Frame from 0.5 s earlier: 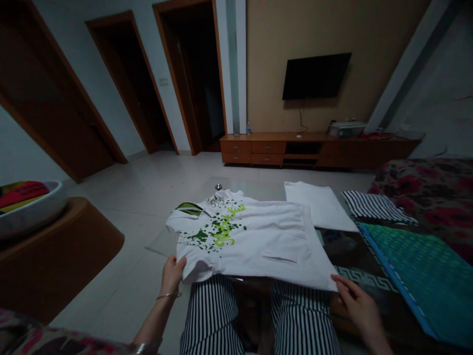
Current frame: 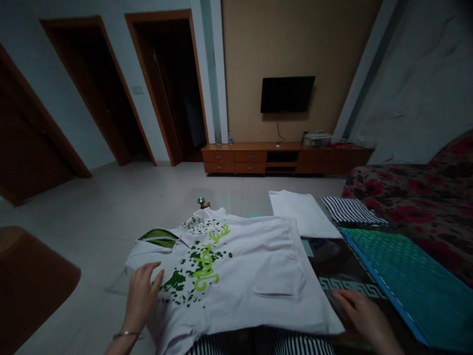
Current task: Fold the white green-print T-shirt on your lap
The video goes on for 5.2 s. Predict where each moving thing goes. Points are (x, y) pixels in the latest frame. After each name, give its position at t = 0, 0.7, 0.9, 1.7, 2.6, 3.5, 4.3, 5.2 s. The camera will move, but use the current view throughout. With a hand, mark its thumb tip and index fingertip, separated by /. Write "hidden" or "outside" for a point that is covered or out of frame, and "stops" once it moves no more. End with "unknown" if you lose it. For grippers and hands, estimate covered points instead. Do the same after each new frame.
white T-shirt with green print: (233, 271) (234, 251) (235, 244) (235, 245) (233, 245) (239, 252) (233, 260) (239, 266)
right hand: (334, 293)/(330, 294) (286, 215)/(285, 214) (290, 210)/(288, 209) (254, 231)/(252, 222) (315, 286)/(318, 290) (334, 301)/(329, 295) (276, 256)/(273, 247) (323, 301)/(331, 292)

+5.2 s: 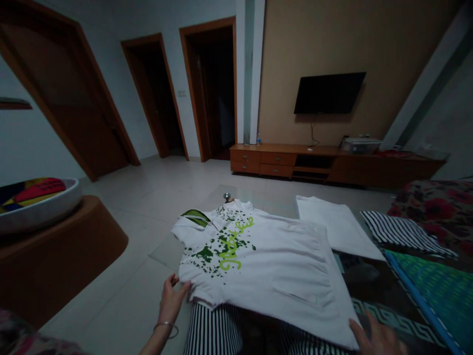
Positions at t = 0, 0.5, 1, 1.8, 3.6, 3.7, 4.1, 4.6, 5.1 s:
white T-shirt with green print: (260, 261) (260, 262) (257, 266) (262, 267) (255, 253) (256, 251) (252, 251) (257, 254) (264, 251)
left hand: (190, 281)/(181, 274) (191, 300)/(194, 289) (192, 310)/(198, 306) (180, 292)/(194, 281) (223, 207)/(223, 206) (222, 207)/(223, 207) (227, 208)/(233, 208) (251, 222)/(255, 219) (297, 278)/(303, 265)
right hand: (352, 319)/(362, 313) (360, 325)/(362, 317) (368, 336)/(365, 323) (216, 314)/(207, 300) (251, 207)/(250, 205) (254, 207)/(251, 208) (262, 213)/(258, 213) (342, 264)/(339, 257) (365, 323)/(370, 320)

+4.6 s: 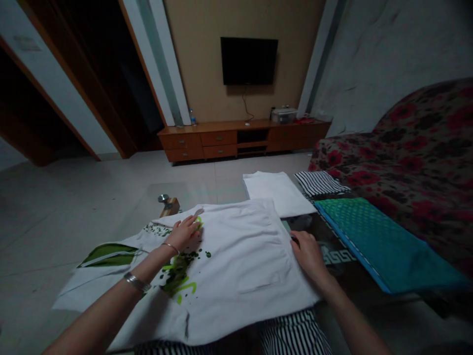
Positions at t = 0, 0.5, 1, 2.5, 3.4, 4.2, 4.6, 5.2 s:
white T-shirt with green print: (211, 271) (216, 269) (221, 283) (218, 316) (200, 306) (211, 272) (213, 272) (216, 268)
left hand: (196, 232)/(201, 226) (258, 279)/(261, 260) outside/(258, 332) outside (69, 307)/(82, 300) (157, 247)/(150, 254) (189, 247)/(187, 249) (190, 241)/(189, 241)
right hand: (293, 241)/(289, 234) (320, 290)/(322, 282) (321, 297)/(320, 291) (351, 342)/(339, 345) (309, 244)/(306, 249) (275, 227)/(276, 230) (279, 233)/(277, 232) (282, 232)/(281, 232)

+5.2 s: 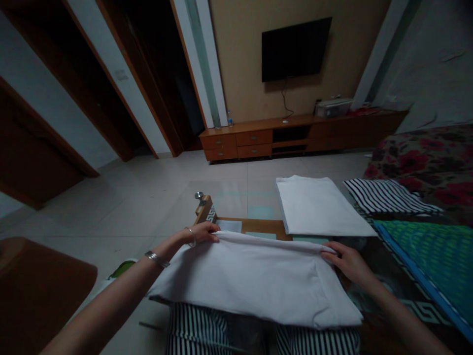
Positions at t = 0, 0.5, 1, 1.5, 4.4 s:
white T-shirt with green print: (240, 276) (240, 267) (237, 265) (239, 268) (269, 319)
left hand: (218, 242)/(217, 242) (228, 231)/(224, 231) (228, 229)/(225, 229) (234, 228)/(233, 231) unknown
right hand: (323, 254)/(320, 252) (323, 252)/(319, 251) (324, 245)/(324, 242) (333, 247)/(335, 245) (191, 347)/(186, 336)

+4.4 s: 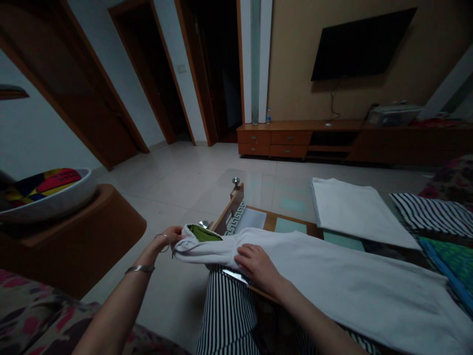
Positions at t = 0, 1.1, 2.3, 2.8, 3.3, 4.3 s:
white T-shirt with green print: (303, 268) (287, 266) (302, 272) (348, 289) (344, 283) (342, 283)
right hand: (241, 268)/(237, 262) (189, 232)/(193, 234) (234, 261)/(229, 249) (308, 299)/(297, 288) (281, 262)/(281, 246) (257, 235)/(257, 232)

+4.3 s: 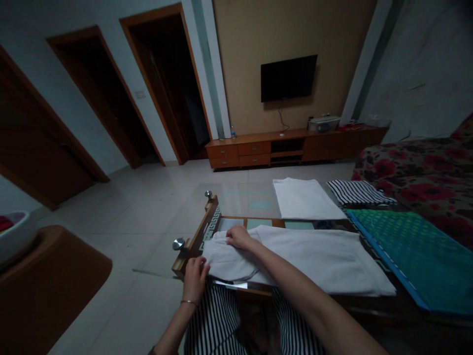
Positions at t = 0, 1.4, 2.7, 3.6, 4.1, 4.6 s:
white T-shirt with green print: (296, 258) (290, 255) (288, 255) (244, 254) (237, 256) (230, 257)
left hand: (208, 264)/(207, 263) (238, 256)/(241, 241) (287, 240)/(279, 228) (273, 274)/(276, 257) unknown
right hand: (228, 238)/(228, 236) (251, 239)/(249, 232) (368, 252)/(361, 251) (244, 231)/(243, 229) unknown

